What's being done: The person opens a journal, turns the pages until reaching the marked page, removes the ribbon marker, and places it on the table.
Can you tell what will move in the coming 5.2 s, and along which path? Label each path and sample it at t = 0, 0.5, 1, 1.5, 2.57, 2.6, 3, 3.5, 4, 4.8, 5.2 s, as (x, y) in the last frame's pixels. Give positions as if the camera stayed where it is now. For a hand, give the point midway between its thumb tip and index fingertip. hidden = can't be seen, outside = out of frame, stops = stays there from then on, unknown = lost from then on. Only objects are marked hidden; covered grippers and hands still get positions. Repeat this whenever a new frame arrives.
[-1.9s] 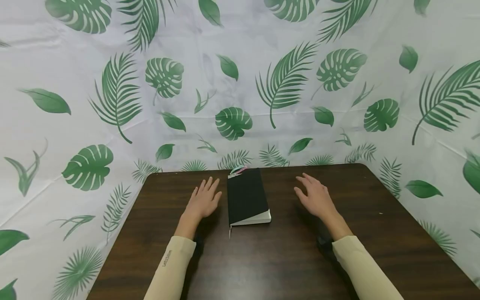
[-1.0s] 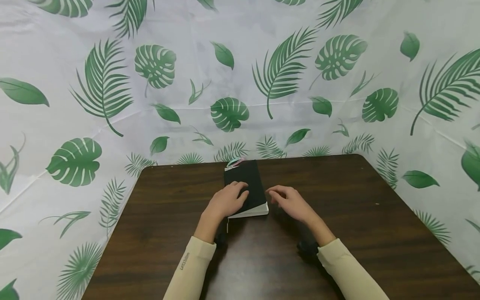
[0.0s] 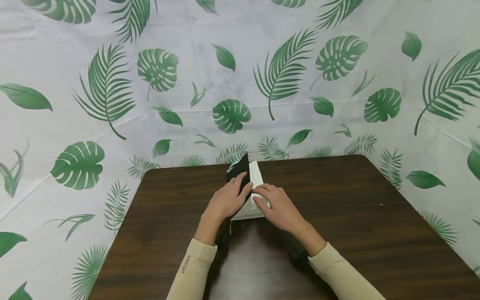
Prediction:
black hardcover journal: (246, 188) (244, 189) (235, 189) (232, 189) stops
left hand: (251, 178) (235, 177) (220, 182) (217, 187) (211, 186) stops
right hand: (254, 195) (240, 203) (246, 207) (255, 184) (229, 215) (229, 215) (232, 213) (248, 211) (252, 210) (254, 209) (255, 205)

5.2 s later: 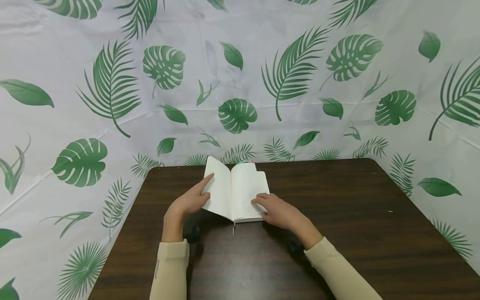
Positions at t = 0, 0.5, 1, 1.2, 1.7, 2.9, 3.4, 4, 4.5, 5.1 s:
right hand: (259, 207) (252, 200) (253, 203) (252, 197) (247, 191) (231, 213) (248, 214) (251, 212) (253, 211) (255, 198)

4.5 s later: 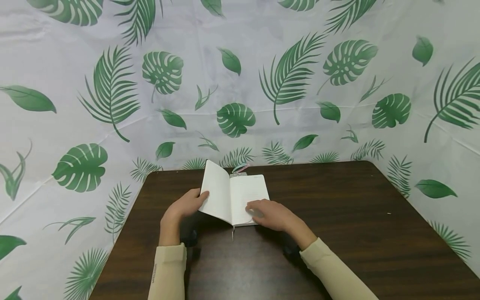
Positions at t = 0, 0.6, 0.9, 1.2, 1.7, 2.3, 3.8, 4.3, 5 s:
right hand: (253, 214) (254, 201) (256, 188) (238, 198) (228, 214) (224, 221) (254, 216) stops

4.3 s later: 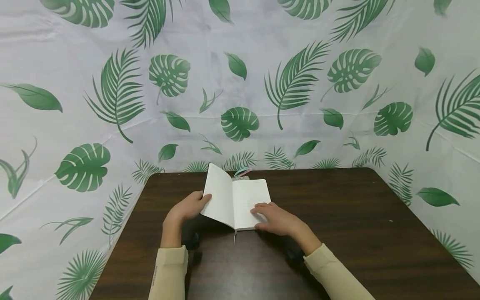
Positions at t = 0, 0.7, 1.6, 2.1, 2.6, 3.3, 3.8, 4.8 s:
right hand: (256, 219) (257, 219) (258, 218) (259, 219) (261, 217) (260, 191) (262, 186) (226, 226)

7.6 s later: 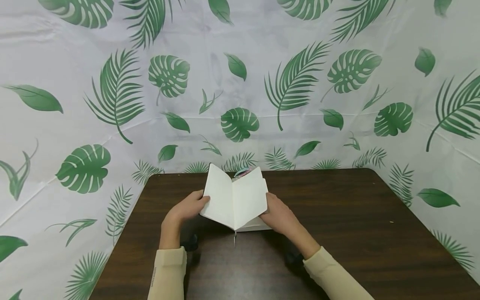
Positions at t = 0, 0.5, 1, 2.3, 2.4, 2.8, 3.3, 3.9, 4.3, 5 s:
right hand: (257, 203) (245, 214) (234, 222) (249, 218) (250, 219) (251, 220) (254, 220) (256, 208) (257, 192) (233, 216)

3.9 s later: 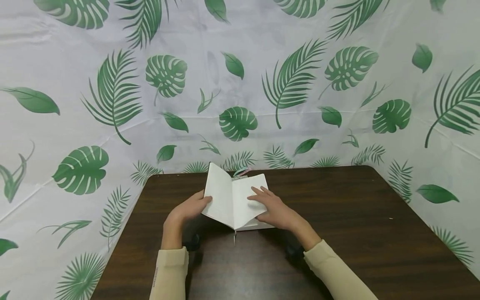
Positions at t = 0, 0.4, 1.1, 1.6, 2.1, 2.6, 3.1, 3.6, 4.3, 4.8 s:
right hand: (255, 207) (256, 191) (232, 215) (228, 222) (236, 223) (250, 219) (252, 219) (257, 219) (260, 195) (252, 193)

